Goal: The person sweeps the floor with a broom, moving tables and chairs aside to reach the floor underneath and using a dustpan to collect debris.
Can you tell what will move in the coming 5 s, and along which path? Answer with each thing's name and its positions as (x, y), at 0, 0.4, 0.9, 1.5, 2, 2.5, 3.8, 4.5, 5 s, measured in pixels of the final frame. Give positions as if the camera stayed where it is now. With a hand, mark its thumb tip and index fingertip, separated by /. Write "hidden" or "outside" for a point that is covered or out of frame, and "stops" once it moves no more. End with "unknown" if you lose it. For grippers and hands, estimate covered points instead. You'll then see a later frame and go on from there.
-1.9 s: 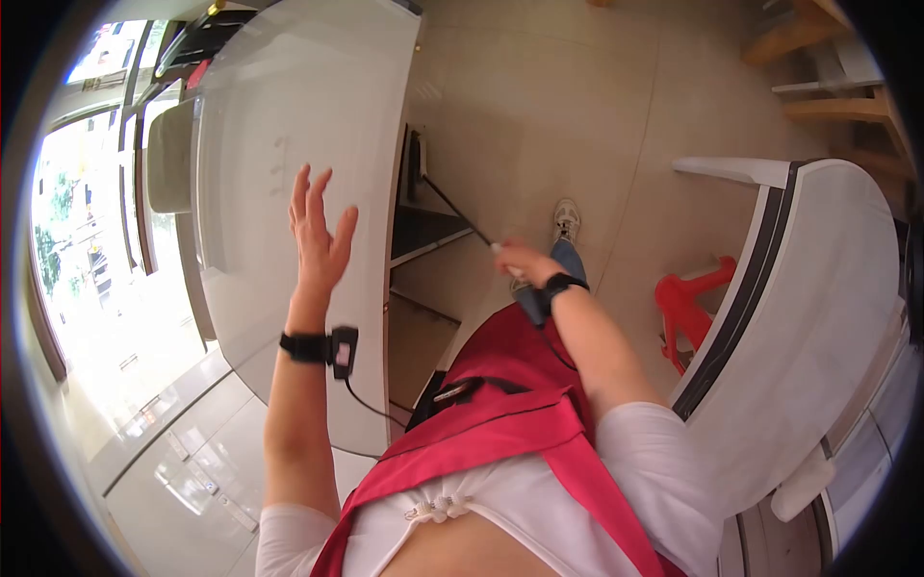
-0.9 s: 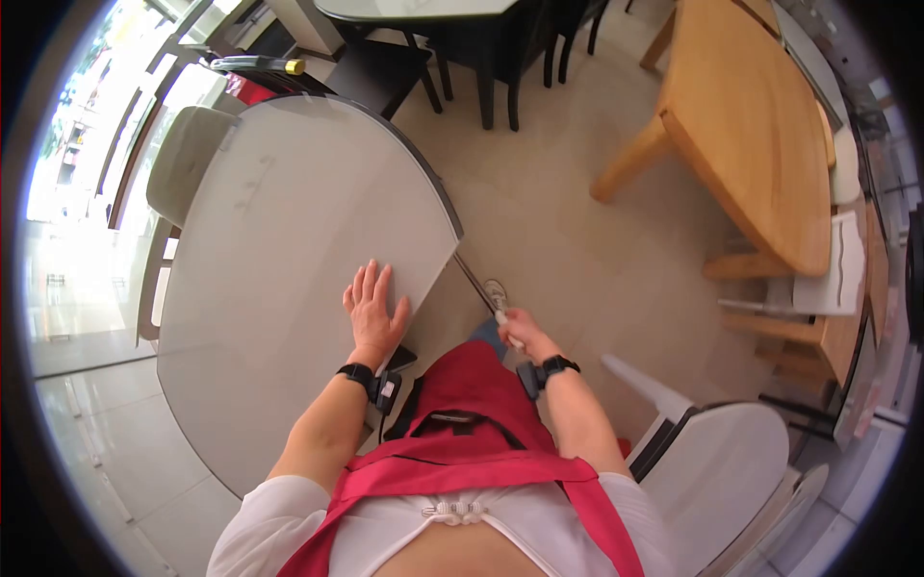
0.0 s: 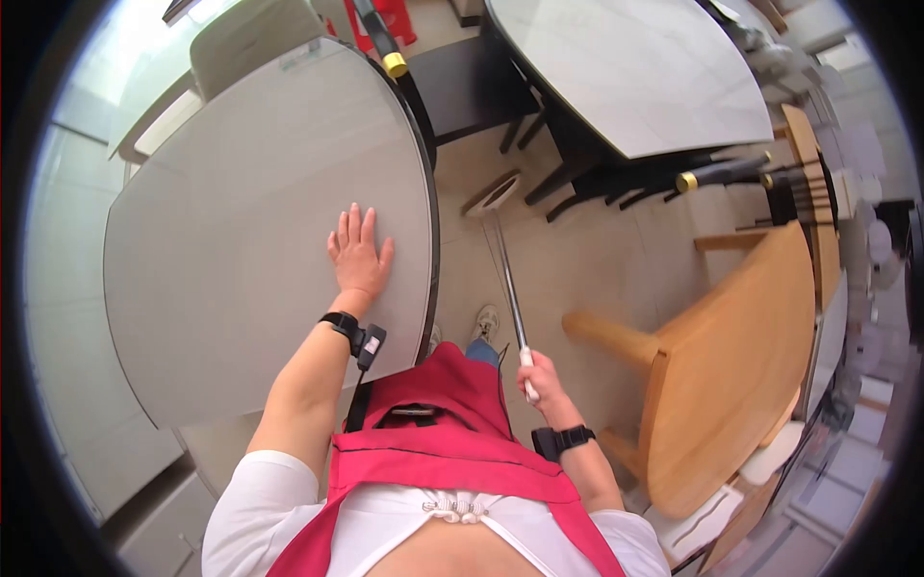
broom with metal pole and white grip: (510, 288) (529, 185) (539, 161) (502, 203) (494, 188) (494, 212) (515, 188) (528, 269) (482, 211)
right hand: (518, 374)/(521, 363) (508, 222)/(513, 219) (532, 190)/(536, 181) (483, 257)/(492, 238) (524, 262)/(520, 237) (517, 284)/(516, 263) (545, 252)/(541, 243) (573, 348)/(567, 334) (532, 288)/(516, 270)

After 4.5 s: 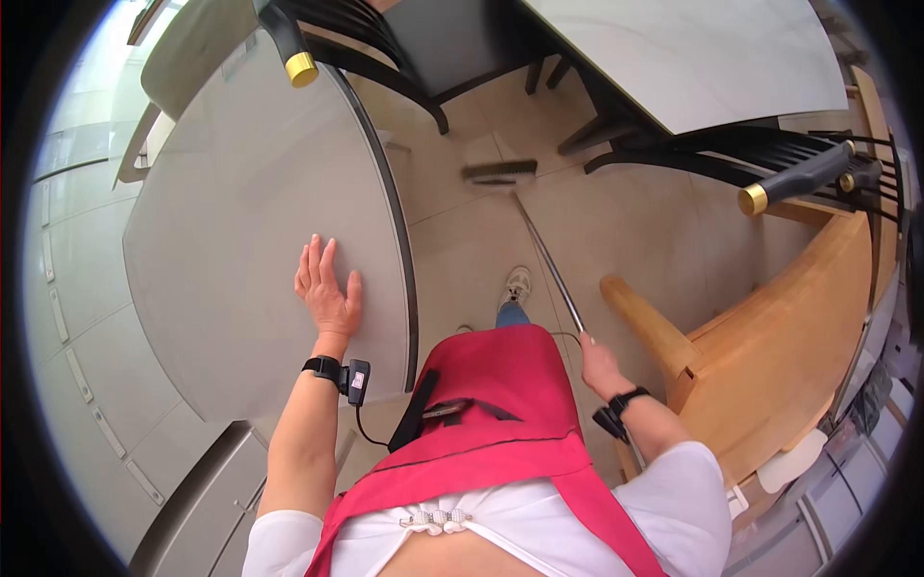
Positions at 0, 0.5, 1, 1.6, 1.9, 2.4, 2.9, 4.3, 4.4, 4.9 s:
broom with metal pole and white grip: (546, 260) (475, 211) (400, 146) (490, 244) (539, 216) (525, 313) (473, 377) (665, 375) (696, 359) (730, 291)
left hand: (354, 274)/(333, 242) (354, 274)/(333, 241) (351, 273)/(333, 239) (353, 277)/(331, 244) (354, 276)/(332, 243) (354, 278)/(332, 250) (359, 277)/(336, 251) (349, 273)/(328, 248) (360, 268)/(338, 248) (804, 275)/(827, 235)
right hand: (590, 356)/(585, 338) (535, 310)/(519, 283) (419, 195)/(414, 184) (540, 340)/(532, 313) (579, 309)/(574, 294) (559, 403)/(556, 390) (493, 468)/(490, 449) (630, 436)/(635, 429) (658, 417)/(663, 413) (696, 357)/(699, 357)

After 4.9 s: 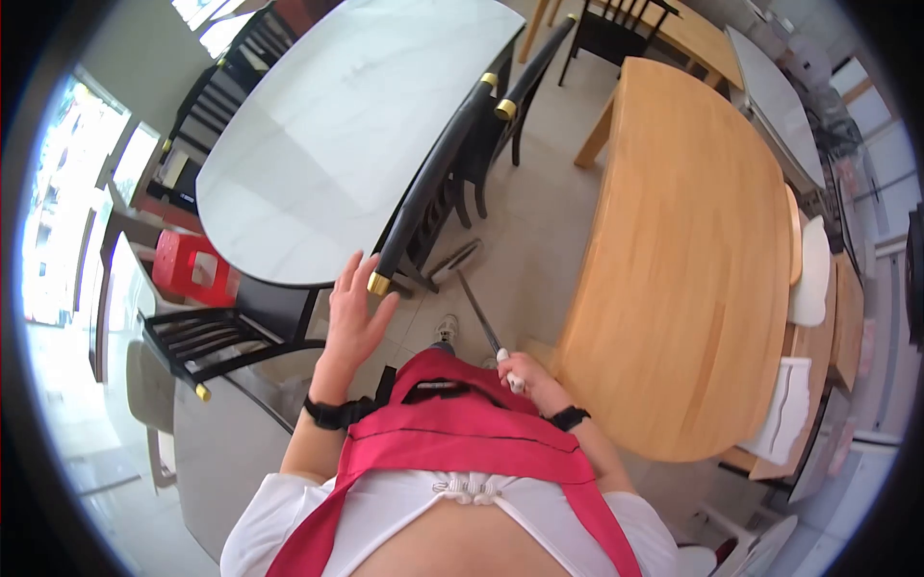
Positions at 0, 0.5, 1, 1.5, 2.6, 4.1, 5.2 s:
broom with metal pole and white grip: (478, 312) (505, 288) (559, 233) (580, 145) (619, 140) (600, 46) (600, 30)
left hand: (390, 299)/(374, 260) (494, 267)/(496, 238) (573, 263)/(566, 273) (593, 153)/(591, 154) (561, 47)/(553, 28) (544, 1)/(546, 6) outside/(559, 8)
right hand: (499, 375)/(503, 373) (512, 338)/(514, 338) (564, 289)/(565, 280) (608, 319)/(606, 328) (611, 145)/(613, 143) (606, 41)/(608, 47) (607, 31)/(604, 37)

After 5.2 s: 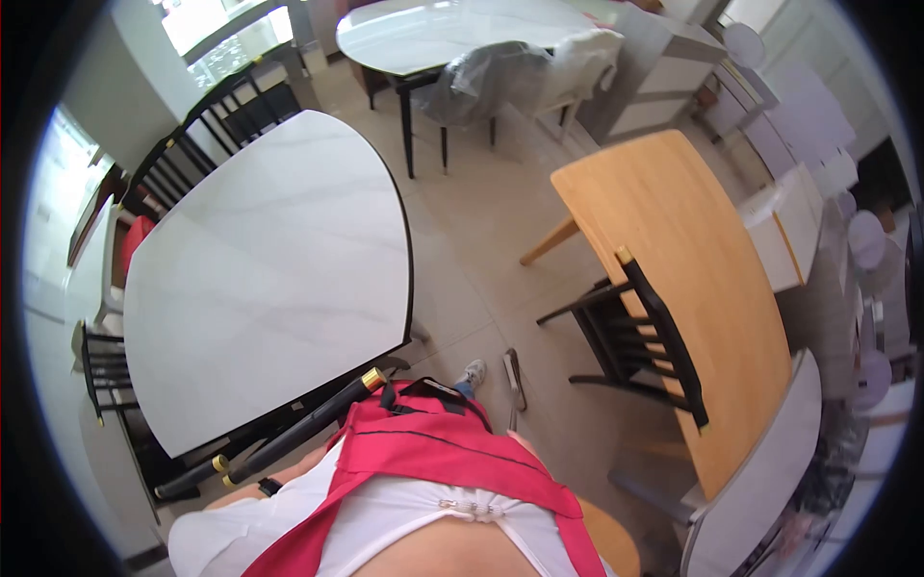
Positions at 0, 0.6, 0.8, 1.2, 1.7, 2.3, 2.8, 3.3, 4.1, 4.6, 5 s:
broom with metal pole and white grip: (513, 414) (554, 374) (566, 343) (534, 228) (468, 154) (408, 98) (363, 61) (316, 69) (291, 96) (290, 108) (322, 96)
left hand: (354, 442)/(362, 438) (428, 379)/(431, 380) (446, 327)/(448, 336) (410, 254)/(377, 249) (396, 251)/(363, 258) (387, 247)/(366, 259) (313, 134)/(299, 141) (276, 126)/(257, 130) stops
right hand: (510, 431)/(507, 427) (565, 389)/(557, 389) (583, 361)/(571, 359) (570, 249)/(565, 256) (494, 157)/(488, 168) (462, 81)/(452, 93) (406, 57)/(396, 61) (338, 68)/(335, 73) (306, 101)/(302, 102) (309, 102)/(308, 106) (347, 93)/(349, 92)

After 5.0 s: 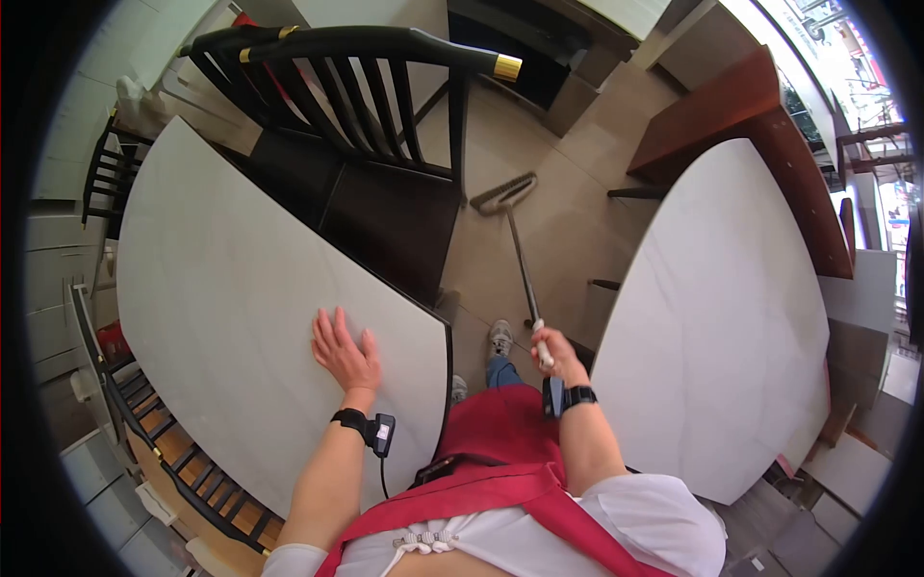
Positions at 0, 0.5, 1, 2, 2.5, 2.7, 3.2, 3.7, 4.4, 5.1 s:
broom with metal pole and white grip: (523, 270) (577, 223) (597, 157) (538, 369) (565, 303) (582, 293) (508, 368) (498, 469) (543, 428) (481, 459)
right hand: (534, 336)/(538, 337) (544, 276)/(550, 271) (587, 207)/(591, 199) (519, 449)/(536, 422) (536, 309)/(546, 308) (549, 307)/(557, 303) (483, 440)/(499, 415) (505, 546)/(512, 519) (515, 477)/(527, 459) (502, 530)/(499, 517)

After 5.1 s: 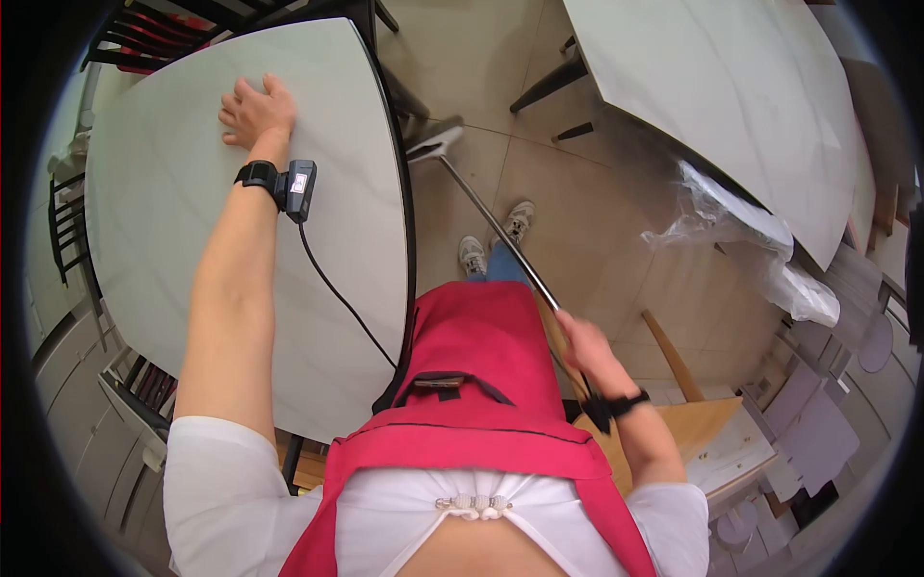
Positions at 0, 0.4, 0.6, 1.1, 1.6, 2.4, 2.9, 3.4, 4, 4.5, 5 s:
broom with metal pole and white grip: (500, 232) (567, 281) (579, 297) (599, 329) (641, 243) (684, 365) (677, 357) (729, 330) (705, 352) (740, 360) (776, 322)
left hand: (270, 80)/(241, 82) (269, 78)/(241, 80) (268, 75)/(238, 79) (263, 102)/(253, 97) (446, 288)/(413, 242) (697, 332)/(701, 291) (789, 307)/(798, 286) (816, 347)/(832, 335) (805, 339)/(829, 336) (807, 342)/(829, 332) (829, 333)/(843, 326)
right hand: (570, 336)/(558, 317) (618, 377)/(612, 354) (619, 406)/(616, 385) (611, 421)/(611, 401) (630, 284)/(636, 261) (653, 427)/(656, 417) (644, 400)/(644, 395) (690, 375)/(692, 364) (678, 387)/(677, 380) (713, 406)/(706, 391) (755, 361)/(754, 351)

